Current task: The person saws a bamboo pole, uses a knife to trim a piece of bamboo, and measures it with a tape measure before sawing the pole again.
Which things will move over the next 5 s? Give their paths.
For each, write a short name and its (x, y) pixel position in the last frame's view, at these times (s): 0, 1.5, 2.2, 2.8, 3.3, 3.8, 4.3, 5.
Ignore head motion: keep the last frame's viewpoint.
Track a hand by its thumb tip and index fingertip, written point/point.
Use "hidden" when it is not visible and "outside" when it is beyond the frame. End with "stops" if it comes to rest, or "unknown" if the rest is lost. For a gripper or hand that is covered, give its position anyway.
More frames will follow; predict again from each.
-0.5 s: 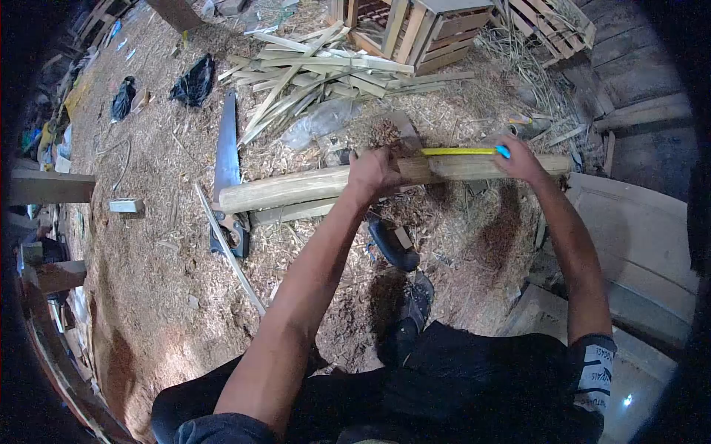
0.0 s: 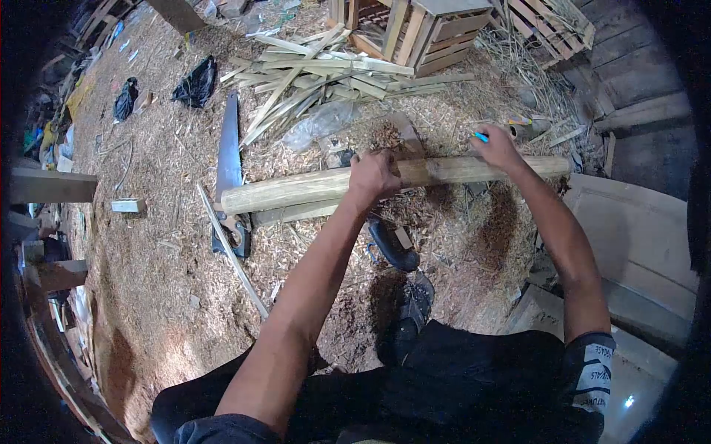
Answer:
thick bamboo pole: (398, 174) (386, 174) (395, 174) (382, 169) (312, 126) (291, 181) (272, 181) (266, 179)
blue tape measure: (481, 138) (445, 124) stops
black-handled machete: (372, 220) (372, 220) (387, 224) (387, 210) (378, 194) (368, 181) stops
left hand: (408, 183)/(392, 160) (406, 177)/(387, 163) (405, 174)/(386, 161) (410, 179)/(384, 164) (310, 146)/(297, 115) (274, 190)/(267, 167) (276, 196)/(264, 172) (270, 197)/(261, 160)
right hand: (472, 140)/(479, 139) (402, 211)/(412, 210) (399, 265)/(411, 244) (399, 245)/(410, 224) (392, 236)/(402, 221) (340, 262)/(345, 247) (252, 226)/(256, 226) (240, 234)/(252, 228)

